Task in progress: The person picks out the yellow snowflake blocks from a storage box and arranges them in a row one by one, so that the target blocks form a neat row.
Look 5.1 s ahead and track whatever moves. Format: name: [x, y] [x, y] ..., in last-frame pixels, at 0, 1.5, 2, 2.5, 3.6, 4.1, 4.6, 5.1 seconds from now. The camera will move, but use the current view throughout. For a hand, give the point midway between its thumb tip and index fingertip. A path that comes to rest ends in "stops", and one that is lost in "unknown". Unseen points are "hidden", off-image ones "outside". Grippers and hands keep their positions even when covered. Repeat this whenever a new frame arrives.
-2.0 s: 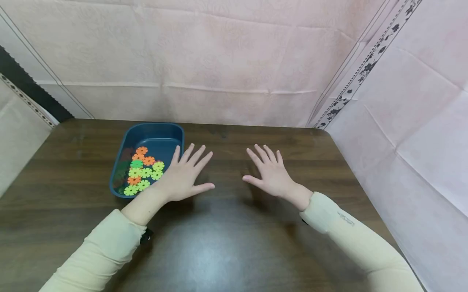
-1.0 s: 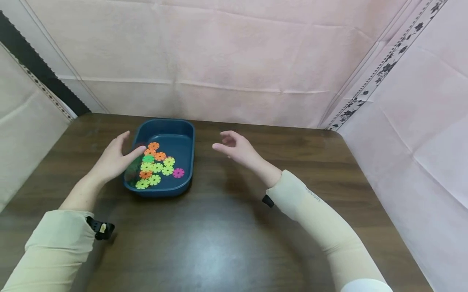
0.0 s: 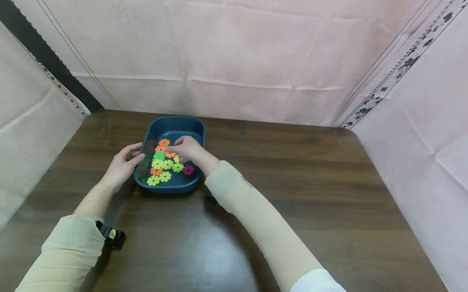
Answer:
yellow snowflake block: [178, 159] [174, 153] [181, 141] [216, 137] [236, 157] stops
right hand: [169, 148] [172, 152] [180, 137] [216, 134] [237, 155] [215, 139] [174, 148] [169, 162]

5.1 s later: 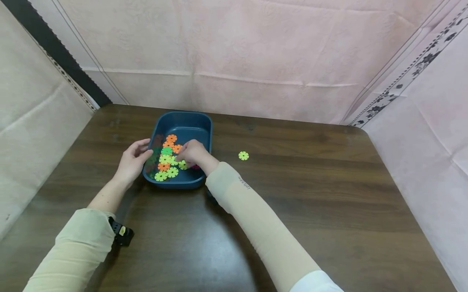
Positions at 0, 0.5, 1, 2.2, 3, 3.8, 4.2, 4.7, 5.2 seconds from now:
yellow snowflake block: [184, 165] [182, 166] [182, 165] [183, 152] [230, 144] [258, 156] [258, 156] [257, 157] hidden
right hand: [175, 158] [180, 166] [180, 166] [180, 149] [229, 141] [257, 153] [257, 154] [255, 151] [205, 137]

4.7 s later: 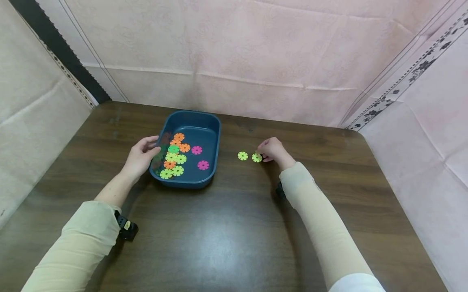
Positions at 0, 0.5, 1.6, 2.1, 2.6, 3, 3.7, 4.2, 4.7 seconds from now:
yellow snowflake block: [166, 174] [166, 174] [166, 174] [166, 173] [171, 171] [177, 164] [206, 146] [239, 143] [266, 150]
right hand: [255, 151] [206, 137] [163, 170] [164, 169] [166, 169] [175, 161] [204, 141] [239, 140] [266, 148]

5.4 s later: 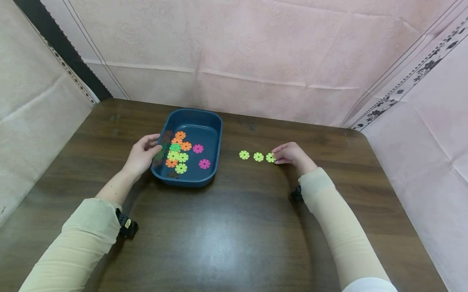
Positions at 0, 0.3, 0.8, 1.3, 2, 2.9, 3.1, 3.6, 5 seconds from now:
yellow snowflake block: [181, 168] [181, 168] [181, 168] [181, 168] [181, 168] [184, 169] [184, 169] [184, 164] [260, 141]
right hand: [270, 155] [270, 156] [269, 153] [228, 137] [180, 162] [186, 166] [183, 168] [182, 160] [259, 139]

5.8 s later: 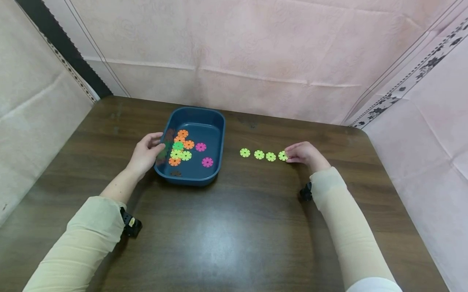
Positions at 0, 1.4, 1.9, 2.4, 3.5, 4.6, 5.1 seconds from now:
yellow snowflake block: [186, 156] [186, 156] [186, 156] [186, 156] [186, 159] [190, 152] [191, 144]
right hand: [283, 152] [208, 116] [185, 138] [184, 149] [184, 158] [186, 149] [189, 140]

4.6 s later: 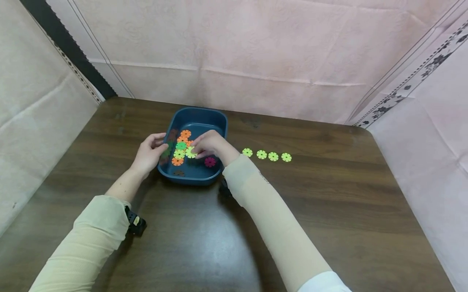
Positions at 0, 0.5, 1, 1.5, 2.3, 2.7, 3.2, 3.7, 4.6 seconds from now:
yellow snowflake block: [192, 152] [193, 144] [214, 135] [251, 132] [297, 150] [299, 157] stops
right hand: [189, 149] [191, 140] [212, 131] [250, 129] [297, 147] [298, 154] [298, 154] [278, 130] [200, 126]

